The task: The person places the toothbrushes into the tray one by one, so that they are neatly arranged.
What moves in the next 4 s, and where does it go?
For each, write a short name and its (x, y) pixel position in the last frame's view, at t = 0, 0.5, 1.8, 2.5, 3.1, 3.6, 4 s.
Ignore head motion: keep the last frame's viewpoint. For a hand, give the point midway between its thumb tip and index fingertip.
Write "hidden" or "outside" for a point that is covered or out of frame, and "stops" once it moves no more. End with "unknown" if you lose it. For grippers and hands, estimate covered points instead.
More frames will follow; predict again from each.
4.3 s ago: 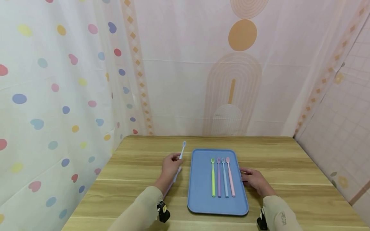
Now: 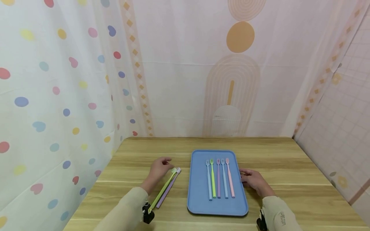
lime green toothbrush: (163, 188) (163, 188) (165, 186) (166, 183) (163, 175) (172, 169) (180, 168)
left hand: (164, 163) (153, 174) (157, 184) (160, 183) (157, 174) (165, 166) (173, 165)

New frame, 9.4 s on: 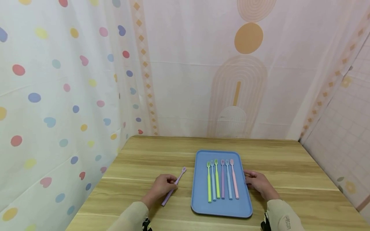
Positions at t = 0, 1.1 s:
purple toothbrush: (174, 186) (174, 174)
left hand: (169, 183) (168, 170)

